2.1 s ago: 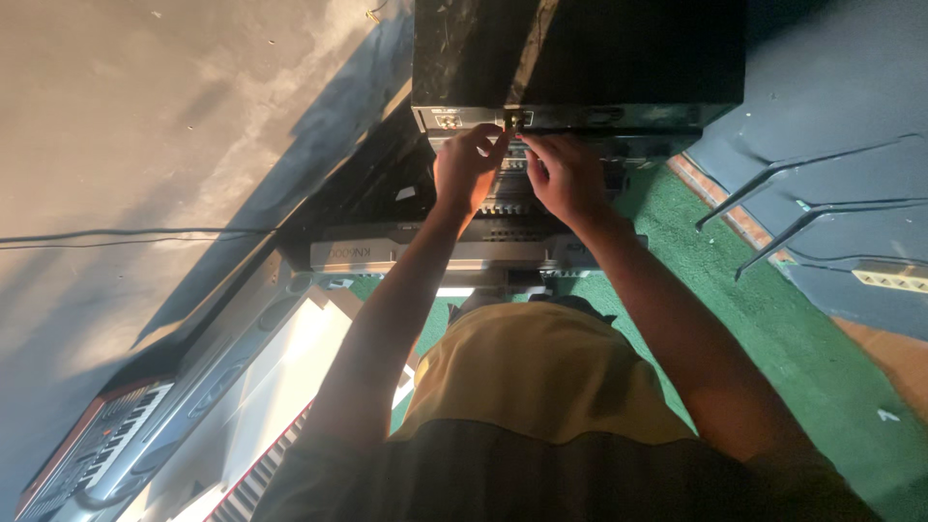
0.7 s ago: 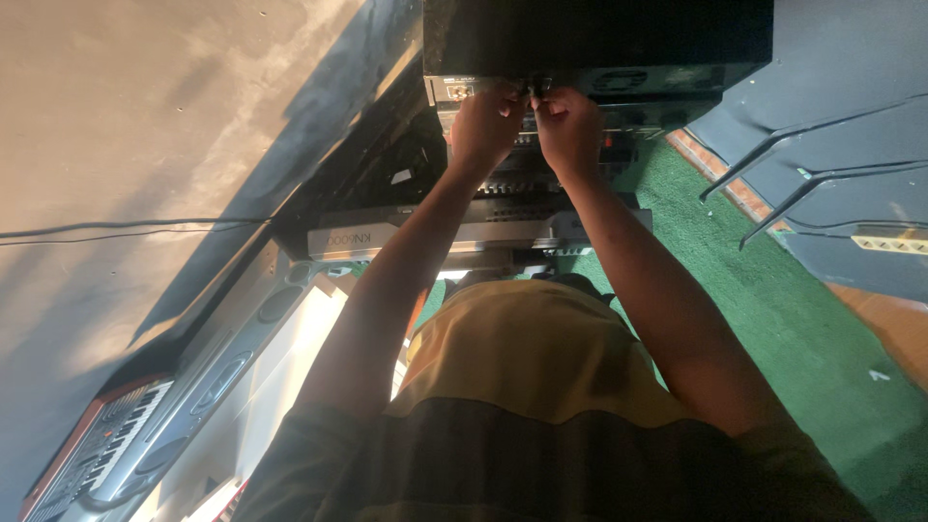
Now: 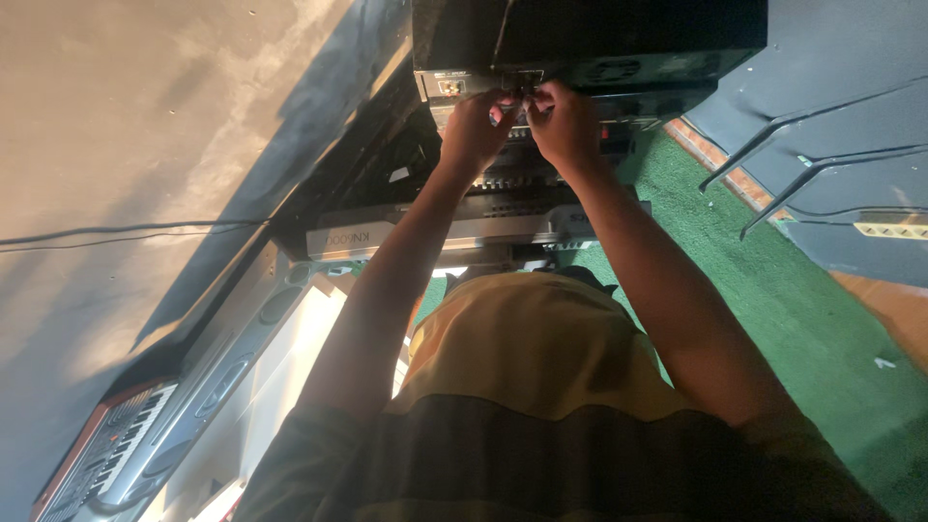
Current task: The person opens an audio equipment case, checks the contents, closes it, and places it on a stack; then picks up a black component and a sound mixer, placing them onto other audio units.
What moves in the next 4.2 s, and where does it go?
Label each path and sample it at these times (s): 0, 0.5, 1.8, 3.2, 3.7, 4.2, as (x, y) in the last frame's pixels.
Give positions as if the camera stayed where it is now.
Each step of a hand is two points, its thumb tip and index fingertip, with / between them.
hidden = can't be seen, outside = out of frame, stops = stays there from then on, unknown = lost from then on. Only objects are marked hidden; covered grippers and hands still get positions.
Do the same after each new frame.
black audio amplifier: (583, 29) (580, 34) (586, 29) outside outside outside
left hand: (516, 105)/(514, 100) (511, 99)/(510, 96) (422, 50)/(411, 24) (494, 52)/outside (572, 97)/(555, 57) (544, 168)/(567, 119)
right hand: (527, 101)/(534, 96) (524, 99)/(534, 95) (755, 46)/(784, 17) (678, 34)/outside (756, 69)/(763, 36) (731, 217)/(769, 176)

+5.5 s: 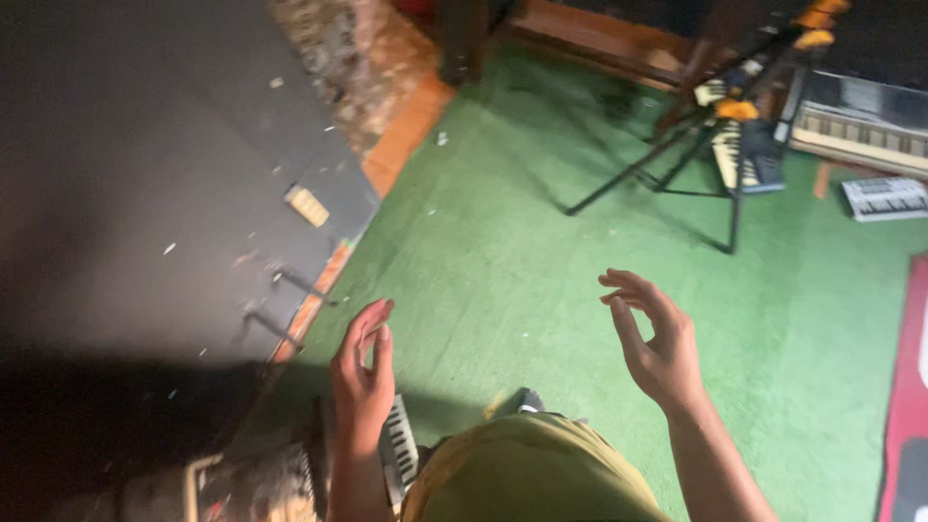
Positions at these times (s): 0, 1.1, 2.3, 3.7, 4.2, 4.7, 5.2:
left hand: (383, 332)/(382, 305) (629, 127)/(644, 123) outside outside outside outside outside
right hand: (616, 304)/(613, 275) (782, 291)/(827, 277) outside outside outside outside outside

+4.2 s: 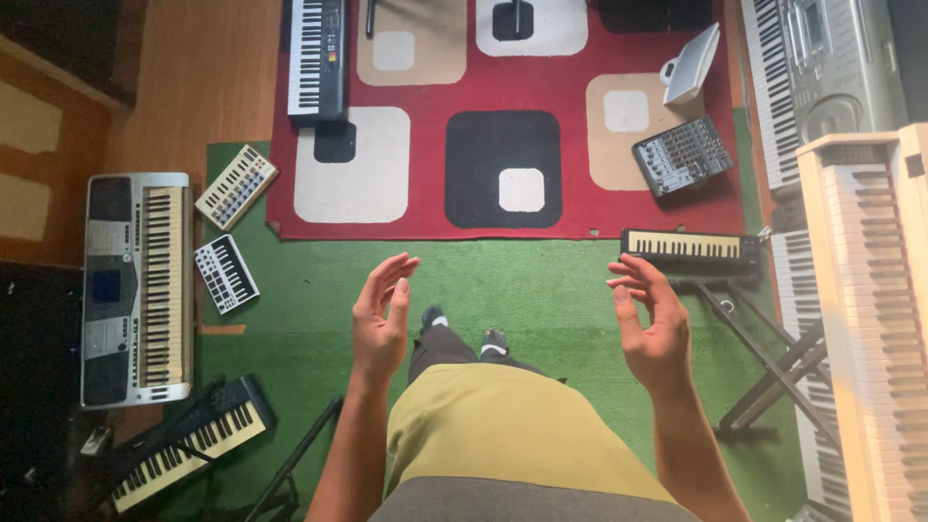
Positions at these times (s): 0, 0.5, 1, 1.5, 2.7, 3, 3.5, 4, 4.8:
left hand: (403, 284)/(406, 258) (437, 134)/(444, 114) outside outside outside outside outside (777, 17)/(778, 15) (661, 130)/(657, 130)
right hand: (619, 289)/(624, 256) (639, 185)/(652, 159) (675, 94)/(698, 68) (820, 32)/(848, 11) outside outside (872, 30)/(893, 26) (808, 92)/(823, 92) (696, 192)/(688, 204)

